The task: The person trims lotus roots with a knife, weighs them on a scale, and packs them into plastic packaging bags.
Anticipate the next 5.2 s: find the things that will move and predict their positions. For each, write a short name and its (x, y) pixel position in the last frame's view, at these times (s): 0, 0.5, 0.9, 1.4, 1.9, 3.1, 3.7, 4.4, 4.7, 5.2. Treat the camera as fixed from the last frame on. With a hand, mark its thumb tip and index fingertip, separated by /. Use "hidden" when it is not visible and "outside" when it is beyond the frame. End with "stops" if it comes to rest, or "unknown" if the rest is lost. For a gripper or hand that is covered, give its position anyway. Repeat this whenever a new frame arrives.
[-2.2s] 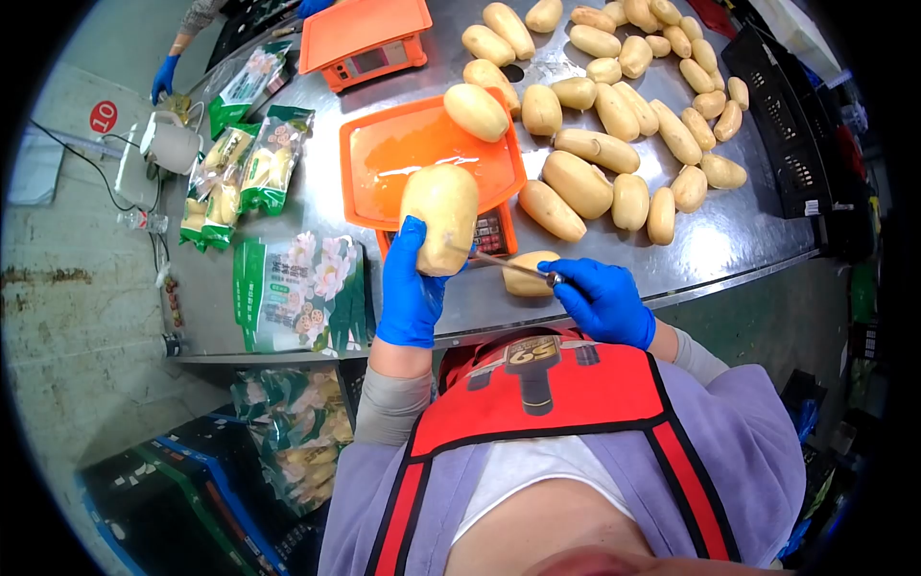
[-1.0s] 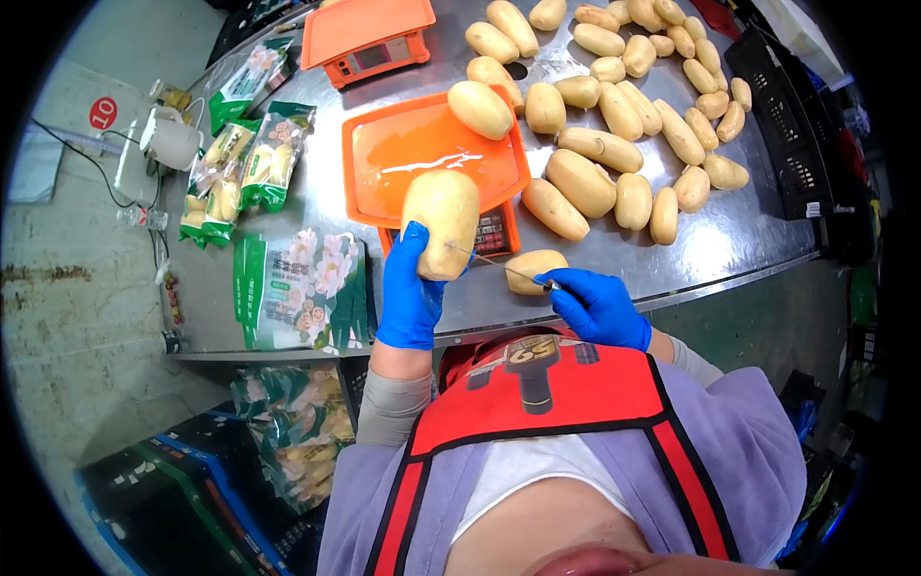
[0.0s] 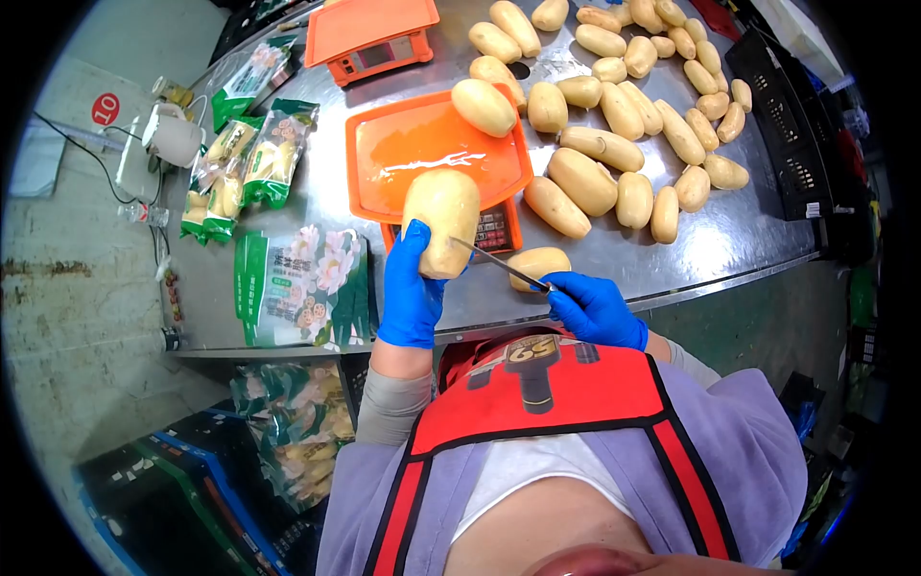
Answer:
large pale lotus root: (442, 222) (445, 227) (449, 232) (452, 237) (453, 241) (455, 242) (454, 242) (435, 219) (501, 244) (510, 238)
wooden-handled knife: (541, 285) (545, 277) (550, 278) (553, 289) (553, 289) (551, 288) (548, 297) (625, 271) stops
left hand: (414, 224)/(429, 203) (413, 226)/(433, 207) (420, 227)/(438, 210) (417, 229)/(435, 214) (422, 233)/(441, 219) (423, 235)/(442, 221) (422, 234)/(441, 219) (386, 225)/(432, 206) (456, 225)/(497, 218) (482, 266)/(466, 215)
right hand: (549, 301)/(542, 287) (554, 293)/(550, 276) (559, 294)/(557, 276) (558, 301)/(555, 285) (564, 299)/(559, 285) (559, 300)/(552, 286) (559, 303)/(553, 288) (634, 283)/(633, 264) (586, 262)/(582, 202) (526, 265)/(525, 189)

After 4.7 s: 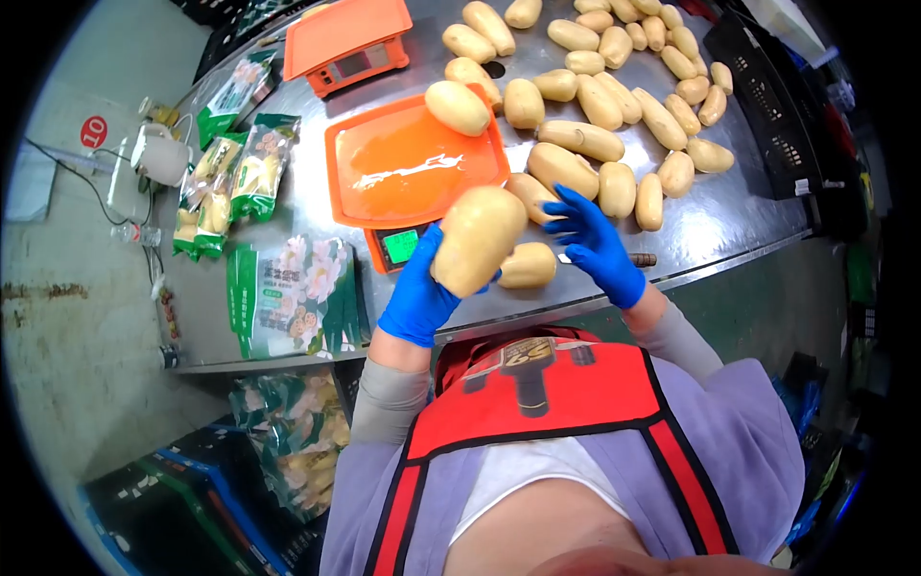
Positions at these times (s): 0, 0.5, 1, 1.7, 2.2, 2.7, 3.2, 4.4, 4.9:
large pale lotus root: (478, 240) (486, 234) (483, 241) (436, 269) (389, 314) (364, 286) (348, 284) (348, 291) (348, 275)
green and clear printed plastic bag: (295, 297) (295, 297) (295, 297) (295, 297) (295, 297) (293, 293) (269, 295) (295, 297) (294, 295)
left hand: (431, 225)/(474, 216) (458, 263)/(442, 214) (447, 232)/(443, 206) (386, 243)/(407, 232) (308, 262)/(319, 257) (350, 315)/(334, 303) (328, 298)/(301, 266) (336, 321)/(327, 325) (336, 324)/(329, 328)
right hand: (565, 253)/(559, 194) (502, 259)/(498, 184) (487, 277)/(491, 197) (453, 301)/(437, 240) (407, 325)/(390, 282) (385, 285)/(368, 261) (368, 315)/(352, 250) (367, 306)/(352, 259) (353, 283)/(356, 256)

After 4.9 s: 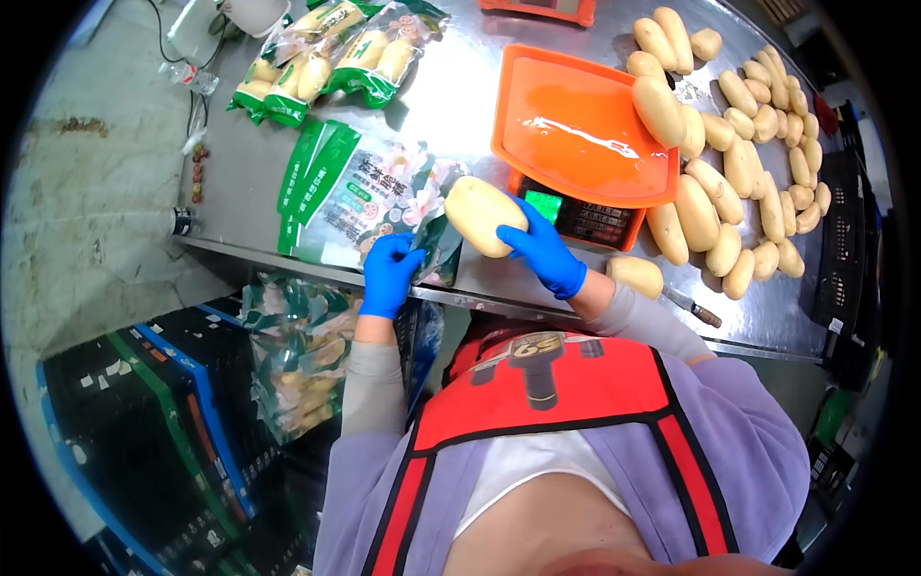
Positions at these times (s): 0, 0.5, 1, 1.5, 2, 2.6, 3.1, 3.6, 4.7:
large pale lotus root: (486, 216) (460, 240) (466, 225) (467, 217) (406, 225) (397, 176) (391, 181) (388, 177) (385, 176)
green and clear printed plastic bag: (374, 202) (373, 199) (385, 217) (404, 203) (429, 207) (434, 205) (417, 210) (407, 213) (402, 207)
left hand: (421, 254)/(410, 256) (410, 231)/(405, 228) (428, 223)/(423, 233) (481, 229)/(472, 235) (544, 278)/(540, 269) (420, 243)/(427, 253) (385, 217)/(398, 226) (369, 214)/(385, 207) (362, 210)/(379, 201)
right hand: (498, 231)/(496, 198) (468, 271)/(466, 208) (466, 253)/(471, 197) (472, 232)/(458, 229) (444, 259)/(421, 209) (432, 200)/(404, 188) (432, 208)/(418, 201) (510, 273)/(497, 253) (645, 310)/(665, 286)

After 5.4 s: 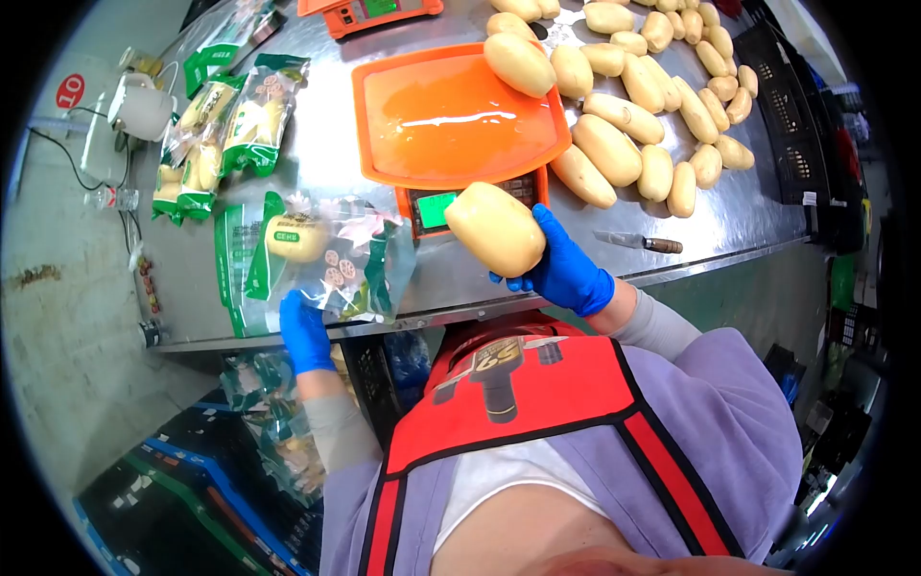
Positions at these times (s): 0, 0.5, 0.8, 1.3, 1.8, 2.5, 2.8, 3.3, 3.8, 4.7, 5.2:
short plump lotus root: (495, 229) (495, 220) (526, 255) (536, 244) stops
left hand: (293, 294)/(296, 291) (289, 287)/(293, 278) (283, 286)/(294, 272) (303, 272)/(311, 261) (304, 278)/(314, 264) (312, 275)/(316, 260) (309, 276)/(316, 261) (311, 278)/(316, 268) (306, 275)/(314, 260) (313, 270)/(323, 271) (307, 278)/(317, 265)
right hand: (539, 209)/(492, 226) (540, 215)/(503, 220) (538, 283)/(536, 230) (589, 242)/(605, 207) (692, 201)/(684, 187) (696, 202)/(680, 191) (687, 203)/(696, 194) (649, 154)/(644, 143) (719, 186)/(731, 176) (694, 125)/(691, 116) (685, 136)/(687, 121)

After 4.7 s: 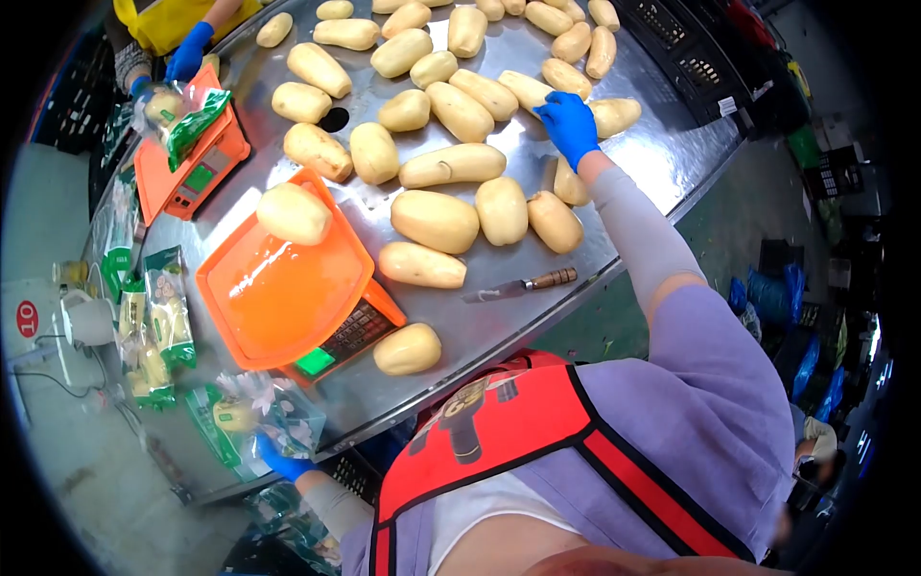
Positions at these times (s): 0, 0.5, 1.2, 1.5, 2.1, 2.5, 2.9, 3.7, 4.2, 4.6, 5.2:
small tapered lotus root: (404, 111) (404, 111) (404, 111) (404, 111) (413, 110) (413, 132) stops
oblong pinkish lotus root: (407, 19) (407, 19) (407, 19) (407, 19) (407, 19) (407, 19) (410, 20) (418, 24) (380, 141) (341, 326) (317, 412)
right hand: (543, 116)/(536, 107) (538, 134)/(533, 116) (469, 129)/(475, 87) (423, 133)/(399, 92) (425, 87)/(420, 95) (412, 130)/(415, 105) (428, 18)/(416, 0) (438, 40)/outside (407, 170)/(378, 95) (351, 304)/(347, 333) (306, 416)/(309, 404)

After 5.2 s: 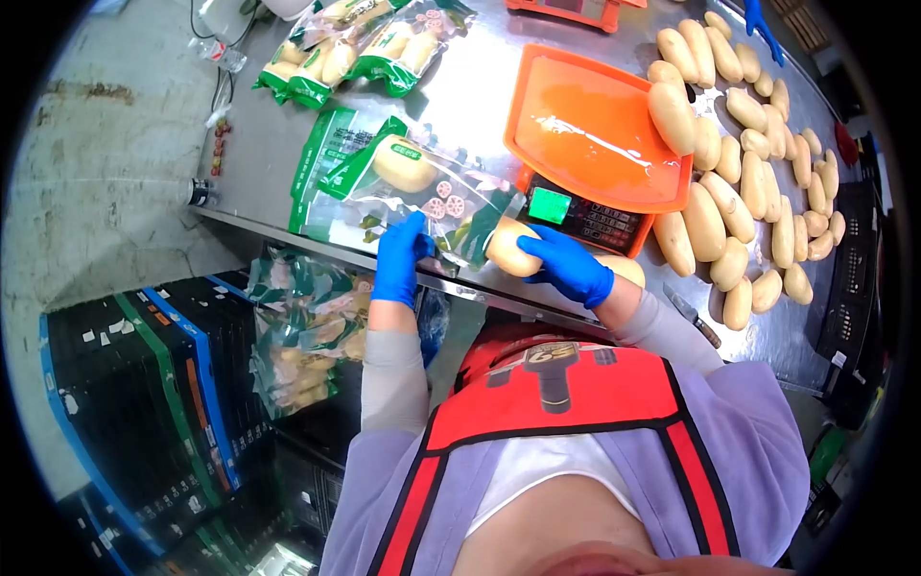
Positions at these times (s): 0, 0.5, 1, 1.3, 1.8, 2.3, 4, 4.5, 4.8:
large pale lotus root: (404, 164) (383, 174) (369, 191) (353, 184) (354, 189) (357, 188) (342, 203) (320, 171) (347, 164)
green and clear printed plastic bag: (424, 190) (409, 196) (394, 213) (380, 208) (386, 207) (386, 206) (376, 201) (349, 187) (385, 189)
oblong pinkish lotus root: (515, 246) (429, 205) (391, 231) (382, 227) (373, 229) (377, 224) (601, 121) stops
left hand: (412, 216)/(419, 225) (434, 241)/(436, 246) (424, 258)/(428, 261) (409, 255)/(413, 258) (416, 258)/(424, 255) (322, 234)/(309, 234) (386, 241)/(397, 239) (455, 265)/(462, 262) (365, 250)/(378, 257)
right hand: (524, 239)/(509, 233) (457, 230)/(453, 216) (421, 242)/(405, 208) (407, 234)/(395, 210) (394, 238)/(383, 213) (397, 241)/(383, 213) (390, 215)/(377, 210) (354, 215)/(340, 208) (403, 244)/(390, 233)

